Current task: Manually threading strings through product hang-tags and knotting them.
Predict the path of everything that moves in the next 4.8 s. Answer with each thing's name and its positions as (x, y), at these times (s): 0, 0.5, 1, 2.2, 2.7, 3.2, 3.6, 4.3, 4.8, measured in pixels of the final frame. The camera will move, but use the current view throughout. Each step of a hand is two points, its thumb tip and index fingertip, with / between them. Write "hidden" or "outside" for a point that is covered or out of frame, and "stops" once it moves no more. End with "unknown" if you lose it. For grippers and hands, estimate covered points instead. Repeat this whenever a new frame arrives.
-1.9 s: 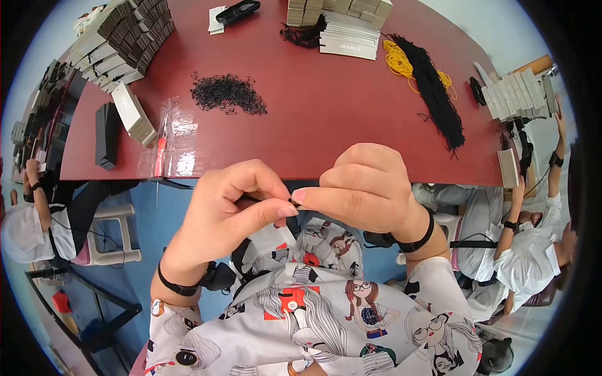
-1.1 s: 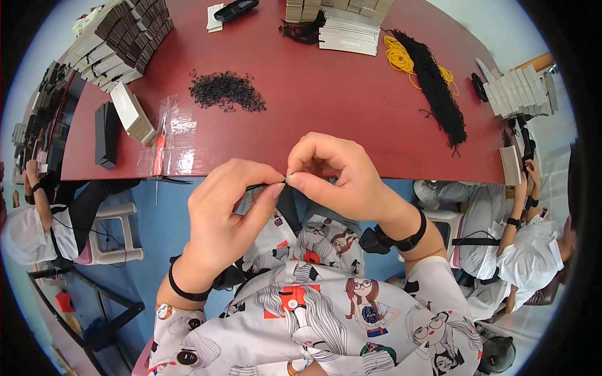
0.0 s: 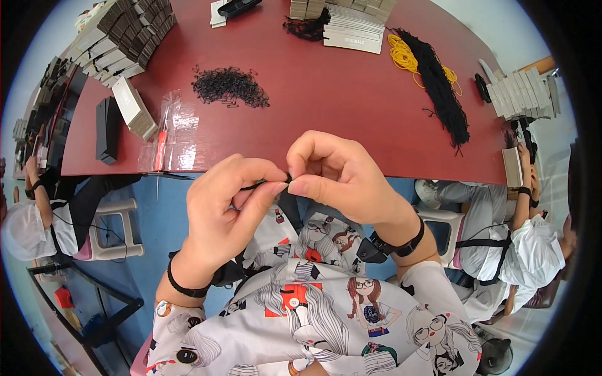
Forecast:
black string: (268, 183) (271, 182) (145, 208) (232, 178) (237, 179) (241, 180) (242, 177) (182, 201) (110, 234)
left hand: (274, 184)/(273, 175) (238, 193)/(236, 177) (126, 250)/(131, 234) (231, 188)/(221, 176) (233, 188)/(223, 180) (232, 188)/(227, 181) (238, 192)/(230, 185) (153, 236)/(156, 222) (117, 244)/(125, 239)
right hand: (291, 187)/(296, 176) (299, 167)/(299, 169) (176, 167)/(180, 172) (246, 179)/(237, 168) (247, 179)/(243, 171) (251, 176)/(252, 171) (255, 172)/(251, 163) (208, 165)/(214, 167) (125, 106)/(145, 89)

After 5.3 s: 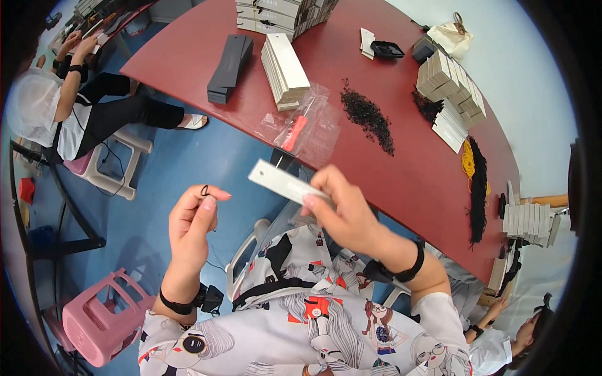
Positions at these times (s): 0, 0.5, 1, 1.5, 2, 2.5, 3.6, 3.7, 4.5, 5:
black string: (204, 191) (254, 188) (261, 184) (262, 163) (263, 171) (263, 169) (253, 186) (254, 185) (395, 211) (424, 203)
white hang-tag: (285, 184) (285, 187) (290, 184) (285, 172) (283, 168) (283, 167) (273, 192) (262, 200) (371, 220) (438, 207)
black hang-tag: hidden hidden hidden hidden hidden (281, 174) (272, 184) (263, 198) (375, 218) (441, 207)
left hand: (208, 200)/(222, 196) (251, 196)/(259, 195) (255, 189)/(259, 191) (264, 165)/(265, 158) (266, 168)/(264, 156) (266, 167)/(265, 158) (251, 189)/(256, 178) (250, 193)/(257, 182) (369, 219)/(371, 209) (397, 188)/(400, 186)
right hand: (310, 195)/(315, 190) (304, 201)/(311, 197) (309, 198)/(316, 195) (298, 192)/(302, 175) (294, 188)/(301, 170) (293, 185)/(299, 169) (282, 208)/(284, 198) (280, 212)/(284, 206) (417, 212)/(409, 213) (459, 207)/(458, 196)

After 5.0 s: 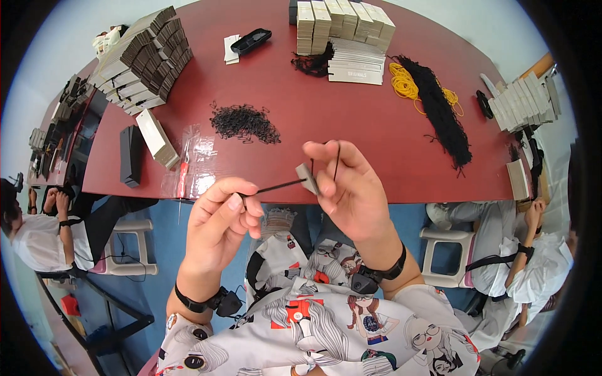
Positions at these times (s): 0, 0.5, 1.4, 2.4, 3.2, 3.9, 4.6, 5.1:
black string: (280, 186) (288, 197) (301, 143) (276, 159) (303, 77) stops
white hang-tag: (308, 179) (305, 198) (301, 229) (334, 186) (357, 78) stops
black hang-tag: (311, 177) (314, 205) (317, 250) hidden hidden hidden hidden hidden
black string: hidden hidden hidden hidden hidden hidden (487, 42) (386, 159)
left hand: (234, 192)/(246, 185) (269, 212)/(261, 187) (298, 217)/(300, 186) (235, 140)/(243, 126) (243, 144)/(240, 139) (241, 143)/(239, 141) (231, 143)/(235, 138) (233, 141)/(237, 140)
right hand: (347, 160)/(332, 150) (289, 213)/(279, 169) (340, 117)/(346, 91) (350, 195)/(357, 189) (381, 72)/(390, 69) (432, 128)/(435, 129) unknown

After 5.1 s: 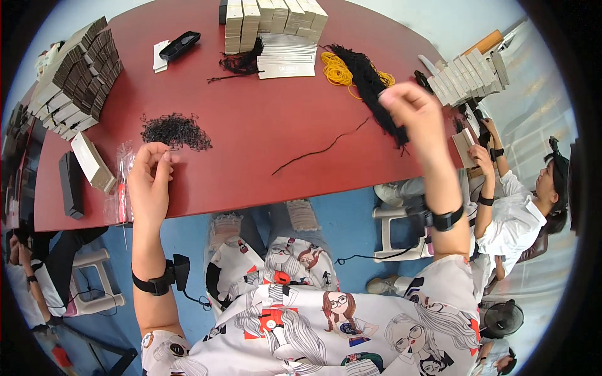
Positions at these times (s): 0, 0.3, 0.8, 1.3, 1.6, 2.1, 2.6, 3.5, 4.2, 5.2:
black string: (325, 149) (281, 170) (290, 171) (255, 195) (248, 208) (257, 211) (256, 214) (240, 208) (236, 191) (234, 211)
small black safety pin: (175, 150) (175, 150) (175, 150) hidden hidden hidden hidden hidden (239, 209) (235, 223)
left hand: (165, 153)/(169, 151) (167, 154)/(170, 152) (167, 155)/(171, 148) (243, 209)/(242, 190) (244, 211)/(239, 209) (232, 214)/(231, 212) (234, 218)/(231, 213) (229, 214)/(232, 201) (229, 215)/(225, 208) (225, 224)/(224, 212)
right hand: (386, 98)/(384, 98) (296, 167)/(298, 161) (283, 179)/(282, 168) (269, 195)/(269, 189) (256, 215)/(258, 201) (252, 219)/(256, 209) (251, 224)/(254, 213) (254, 209)/(254, 204) (247, 199)/(248, 198) (245, 218)/(243, 212)

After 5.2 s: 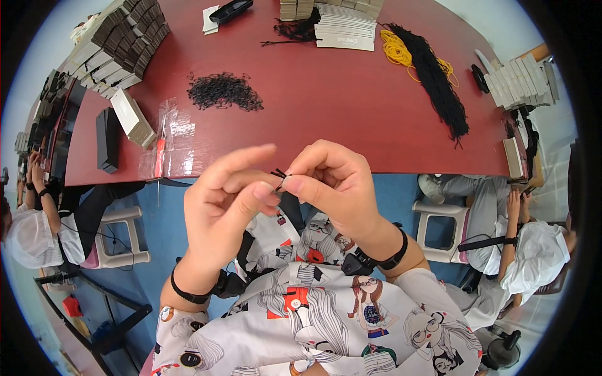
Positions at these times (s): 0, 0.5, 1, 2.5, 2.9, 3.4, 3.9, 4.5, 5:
black string: (280, 175) (281, 180) (268, 158) (293, 190) (291, 178) (280, 169) (284, 172) (222, 218) (128, 244)
left hand: (269, 187)/(269, 174) (268, 177)/(268, 173) (256, 159)/(255, 159) (284, 189)/(278, 188) (286, 186)/(280, 182) (270, 175)/(268, 169) (273, 176)/(273, 171) (190, 253)/(192, 240) (124, 249)/(122, 248)
right hand: (292, 184)/(290, 177) (293, 186)/(292, 178) (278, 174)/(274, 175) (313, 182)/(302, 175) (299, 182)/(299, 177) (292, 171)/(295, 163) (290, 178)/(297, 171) (256, 182)/(257, 182) (120, 116)/(136, 99)

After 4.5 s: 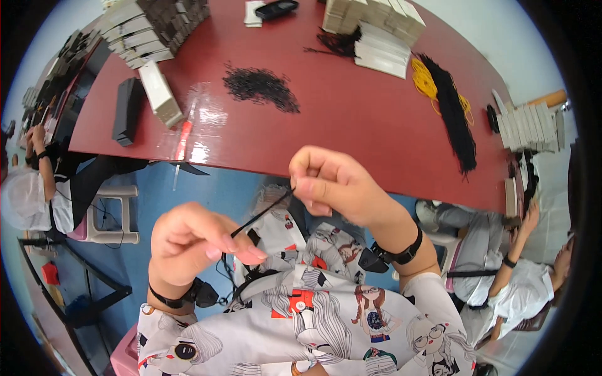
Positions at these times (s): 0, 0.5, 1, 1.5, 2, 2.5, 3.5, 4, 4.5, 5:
black string: (261, 214) (135, 225) (149, 215) (165, 207) (178, 201) (185, 183) (179, 201) (199, 193) (311, 171) (276, 213)
white hang-tag: hidden (147, 76) (146, 65) (208, 199) (201, 186) (190, 176) (184, 215) (192, 206) (240, 213) (281, 243)
black hang-tag: hidden hidden hidden hidden hidden (195, 170) (185, 213) (195, 202) (255, 184) (293, 239)
left hand: (222, 246)/(228, 233) (130, 229)/(128, 228) (144, 219)/(143, 217) (158, 217)/(164, 215) (173, 206)/(174, 203) (181, 184)/(178, 176) (170, 213)/(172, 199) (179, 207)/(178, 200) (230, 208)/(228, 195) (257, 215)/(253, 195)
right hand: (298, 184)/(297, 184) (149, 88)/(169, 74) (148, 88)/(174, 75) (221, 206)/(226, 196) (214, 194)/(220, 188) (204, 177)/(208, 155) (193, 223)/(186, 211) (209, 192)/(199, 192) (347, 152)/(336, 176) (344, 199)/(332, 183)

